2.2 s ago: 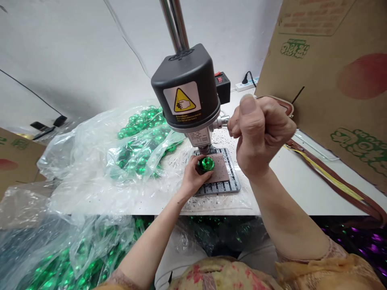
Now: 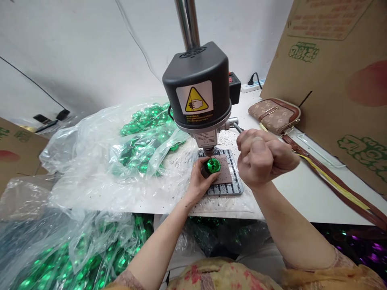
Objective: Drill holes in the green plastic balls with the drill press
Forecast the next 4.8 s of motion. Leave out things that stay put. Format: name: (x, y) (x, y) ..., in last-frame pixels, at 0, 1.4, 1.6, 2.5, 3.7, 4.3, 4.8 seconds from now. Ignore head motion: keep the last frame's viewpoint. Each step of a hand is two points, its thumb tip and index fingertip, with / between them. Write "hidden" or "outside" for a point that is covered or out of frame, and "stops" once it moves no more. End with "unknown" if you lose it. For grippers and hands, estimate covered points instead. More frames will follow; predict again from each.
drill press feed lever: (239, 129) (235, 125) (236, 124) (238, 124) (240, 121) (238, 127) (239, 128)
shiny green plastic ball: hidden hidden hidden (189, 157) (212, 165) stops
left hand: (218, 172)/(210, 159) (184, 168)/(189, 162) (175, 149)/(175, 145) (188, 152)/(184, 150) (218, 173)/(210, 158) stops
right hand: (248, 140)/(262, 164) (258, 82)/(260, 129) (261, 85)/(258, 130) (261, 90)/(257, 132) (253, 70)/(259, 118) (257, 117)/(260, 150) (252, 131)/(264, 159)

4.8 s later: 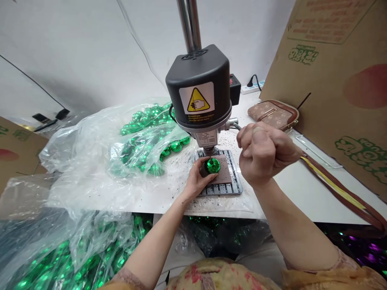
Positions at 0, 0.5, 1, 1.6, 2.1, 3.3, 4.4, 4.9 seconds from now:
drill press feed lever: (239, 128) (239, 130) (238, 125) (237, 125) (236, 124) (241, 123) (239, 120) (238, 126)
shiny green plastic ball: (213, 166) (213, 166) (212, 167) (221, 228) hidden hidden hidden hidden
shiny green plastic ball: (176, 147) (176, 147) (176, 147) (176, 147) hidden (209, 165) (214, 165) (214, 165)
left hand: (217, 173)/(210, 159) (217, 173)/(210, 158) (217, 172)/(209, 159) (226, 239)/(225, 224) (183, 148)/(180, 141) (209, 171)/(204, 159) (218, 172)/(210, 158) (218, 172)/(210, 159)
right hand: (251, 131)/(262, 159) (248, 140)/(260, 163) (252, 93)/(259, 133) (256, 82)/(260, 125) (255, 86)/(258, 128) (260, 90)/(262, 132) (255, 62)/(258, 112) (258, 117)/(260, 151)

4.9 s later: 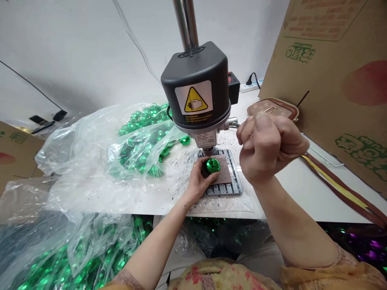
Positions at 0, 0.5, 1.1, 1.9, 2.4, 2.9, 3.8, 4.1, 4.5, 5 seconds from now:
shiny green plastic ball: (213, 166) (213, 166) (212, 166) (228, 236) hidden hidden hidden hidden hidden hidden
shiny green plastic ball: (186, 140) (186, 140) (186, 140) (186, 140) (186, 140) (188, 141) (209, 162) (211, 164) (212, 165) (213, 167)
left hand: (218, 172)/(209, 158) (218, 172)/(209, 158) (218, 172)/(210, 159) (226, 242)/(236, 237) (190, 150)/(189, 150) (194, 142)/(188, 140) (210, 166)/(204, 154) (212, 170)/(206, 156) (215, 170)/(208, 158) (217, 174)/(210, 159)
right hand: (258, 116)/(260, 151) (254, 132)/(264, 159) (248, 145)/(260, 165) (258, 90)/(262, 132) (256, 93)/(260, 135) (258, 98)/(264, 139) (262, 101)/(260, 142) (261, 102)/(261, 141) (260, 96)/(260, 138) (258, 95)/(261, 137)

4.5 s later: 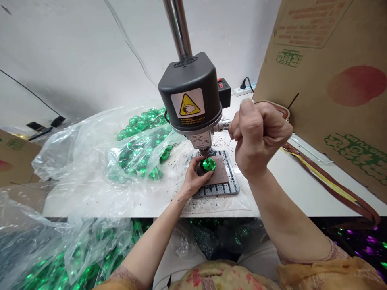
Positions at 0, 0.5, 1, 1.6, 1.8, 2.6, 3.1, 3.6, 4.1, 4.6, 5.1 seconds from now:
shiny green plastic ball: (208, 165) (209, 167) (208, 166) (207, 166) (207, 167) (220, 232) hidden hidden hidden hidden hidden
shiny green plastic ball: hidden hidden hidden hidden hidden hidden hidden (172, 153) (194, 157) (205, 162) (207, 164)
left hand: (213, 171)/(206, 159) (214, 174)/(208, 160) (214, 175)/(207, 160) (214, 175)/(207, 160) (214, 175)/(208, 160) (222, 244)/(235, 241) (167, 156)/(169, 151) (176, 151)/(174, 149) (192, 156)/(189, 150) (207, 167)/(205, 154) (211, 172)/(205, 158)
right hand: (244, 101)/(248, 137) (242, 99)/(249, 137) (244, 126)/(252, 154) (239, 138)/(251, 160) (239, 143)/(251, 163) (240, 91)/(249, 129) (243, 97)/(247, 132) (242, 102)/(247, 137) (243, 105)/(247, 138) (245, 109)/(251, 140) (245, 103)/(248, 138)

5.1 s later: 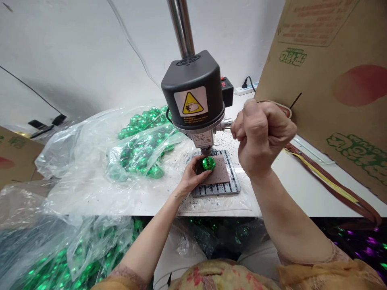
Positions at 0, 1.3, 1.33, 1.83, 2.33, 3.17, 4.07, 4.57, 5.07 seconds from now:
shiny green plastic ball: (208, 164) (211, 166) (211, 166) (211, 166) (211, 165) (220, 223) hidden hidden hidden
shiny green plastic ball: hidden hidden hidden hidden hidden hidden (173, 148) (195, 160) (205, 163)
left hand: (212, 171)/(206, 157) (215, 172)/(209, 160) (215, 172)/(209, 160) (215, 172)/(208, 160) (216, 173)/(208, 160) (221, 230)/(223, 222) (178, 146)/(176, 143) (194, 158)/(191, 153) (204, 162)/(200, 156)
right hand: (249, 101)/(251, 138) (248, 122)/(254, 150) (247, 122)/(254, 150) (240, 133)/(253, 158) (242, 136)/(253, 160) (244, 82)/(250, 123) (244, 89)/(250, 128) (245, 90)/(248, 128) (244, 99)/(237, 125)

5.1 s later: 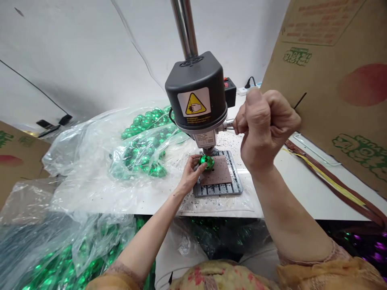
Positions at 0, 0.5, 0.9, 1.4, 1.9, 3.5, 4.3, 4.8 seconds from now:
shiny green plastic ball: hidden hidden hidden hidden hidden hidden (180, 139) (200, 166)
left hand: (206, 163)/(202, 156) (216, 172)/(211, 159) (216, 172)/(210, 159) (217, 172)/(210, 159) (217, 173)/(210, 160) (196, 181)/(200, 180) (189, 139)/(186, 135) (199, 166)/(203, 159)
right hand: (246, 100)/(240, 126) (248, 88)/(250, 126) (249, 103)/(255, 140) (248, 126)/(258, 154) (244, 135)/(256, 159) (249, 103)/(253, 137) (248, 110)/(254, 144) (252, 109)/(254, 142)

